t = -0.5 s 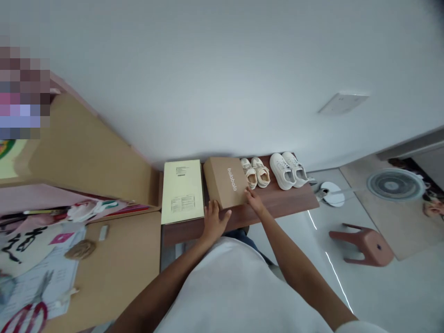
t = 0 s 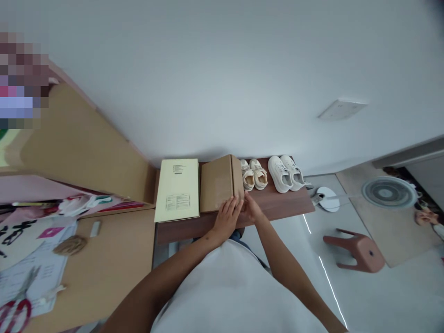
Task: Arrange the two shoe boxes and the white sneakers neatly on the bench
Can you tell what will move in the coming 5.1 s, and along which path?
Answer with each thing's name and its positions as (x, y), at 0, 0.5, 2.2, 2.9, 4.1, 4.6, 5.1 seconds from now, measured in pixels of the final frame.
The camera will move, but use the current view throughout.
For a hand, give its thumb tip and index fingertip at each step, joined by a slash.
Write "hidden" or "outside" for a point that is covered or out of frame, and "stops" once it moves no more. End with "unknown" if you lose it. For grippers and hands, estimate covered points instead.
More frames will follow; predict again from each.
large white sneaker: (280, 174) (280, 174) (290, 166) (289, 172) (284, 176) stops
large white sneaker: (293, 173) (293, 173) (301, 165) (302, 169) (298, 173) stops
left hand: (234, 216)/(242, 201) (235, 216)/(238, 201) (294, 184)/(290, 181) (283, 188)/(281, 189) (194, 227)/(193, 221) (161, 230)/(162, 221) (158, 219)/(158, 211)
right hand: (242, 192)/(238, 191) (242, 190)/(242, 187) (296, 180)/(298, 182) (305, 182)/(304, 184) (220, 212)/(219, 199) (225, 205)/(226, 192) (200, 209)/(208, 188)

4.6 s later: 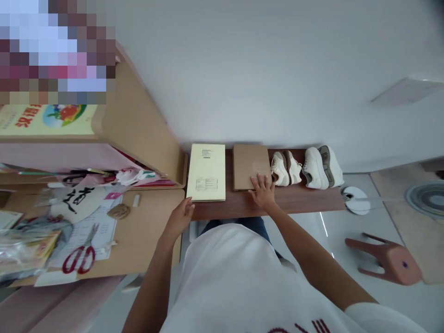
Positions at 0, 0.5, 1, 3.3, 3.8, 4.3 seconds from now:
left hand: (195, 206)/(194, 198) (191, 196)/(191, 189) (197, 182)/(194, 179) (187, 175)/(201, 180) (191, 180)/(195, 181) (194, 177)/(192, 173)
right hand: (251, 191)/(252, 178) (229, 191)/(237, 172) (218, 187)/(224, 177) unknown

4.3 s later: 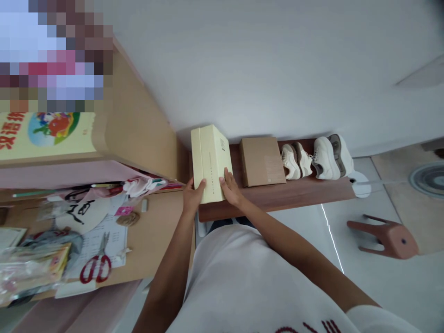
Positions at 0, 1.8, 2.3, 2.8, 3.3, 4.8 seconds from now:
pale yellow shoe box: (211, 165) (222, 167) (219, 169) (214, 166) stops
left hand: (205, 179)/(201, 175) (206, 179)/(211, 182) (205, 179)/(209, 182) (200, 179)/(200, 178) stops
right hand: (219, 179)/(226, 168) (235, 180)/(237, 168) (233, 181)/(236, 171) (227, 183)/(231, 168) (228, 183)/(228, 174) (226, 182)/(226, 175)

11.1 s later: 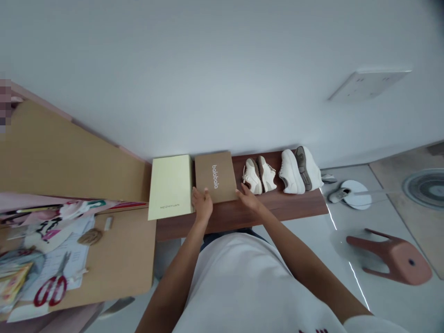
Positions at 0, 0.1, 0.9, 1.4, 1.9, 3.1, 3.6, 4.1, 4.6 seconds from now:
small cream child's sneaker: (252, 177) (252, 177) (251, 176) (250, 175) (250, 169) (245, 170) stops
small cream child's sneaker: (267, 174) (267, 174) (266, 173) (266, 173) (267, 169) (259, 169) stops
left hand: (206, 188)/(195, 186) (212, 188)/(201, 183) (257, 193)/(247, 183) (255, 194)/(251, 190) (256, 188)/(257, 183) (251, 186)/(253, 182) (263, 187)/(262, 176) (288, 192)/(283, 183) (293, 193)/(287, 189)
right hand: (234, 189)/(239, 183) (241, 189)/(244, 181) (271, 188)/(271, 179) (269, 190)/(269, 186) (271, 187)/(270, 183) (263, 186)/(259, 183) (269, 184)/(268, 180) (318, 181)/(317, 176) (314, 189)/(314, 182)

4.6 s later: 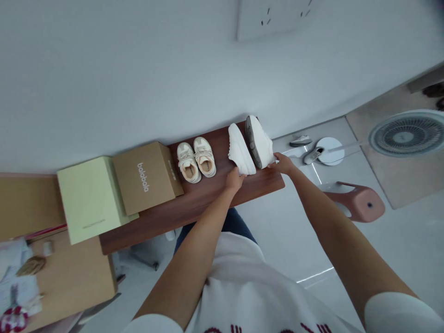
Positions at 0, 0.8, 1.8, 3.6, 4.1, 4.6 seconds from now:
pale yellow shoe box: (92, 199) (92, 199) (92, 199) (83, 208) (96, 200) (64, 228)
left hand: (245, 176)/(241, 172) (251, 171)/(247, 165) (243, 169)/(245, 167) (74, 255)/(74, 250) (75, 231)/(90, 226) (45, 270)/(65, 252)
right hand: (268, 167)/(270, 158) (266, 165)/(266, 158) (260, 166)/(258, 163) (169, 234)/(167, 226) (112, 224)/(124, 207) (71, 249)/(92, 231)

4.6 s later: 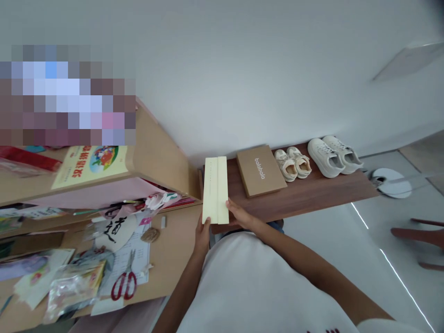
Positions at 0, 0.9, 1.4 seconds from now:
pale yellow shoe box: (216, 191) (219, 181) (226, 177)
left hand: (208, 218)/(207, 212) (241, 205)/(235, 192) (260, 186)/(254, 179)
right hand: (225, 205)/(224, 200) (267, 189)/(265, 185) unknown

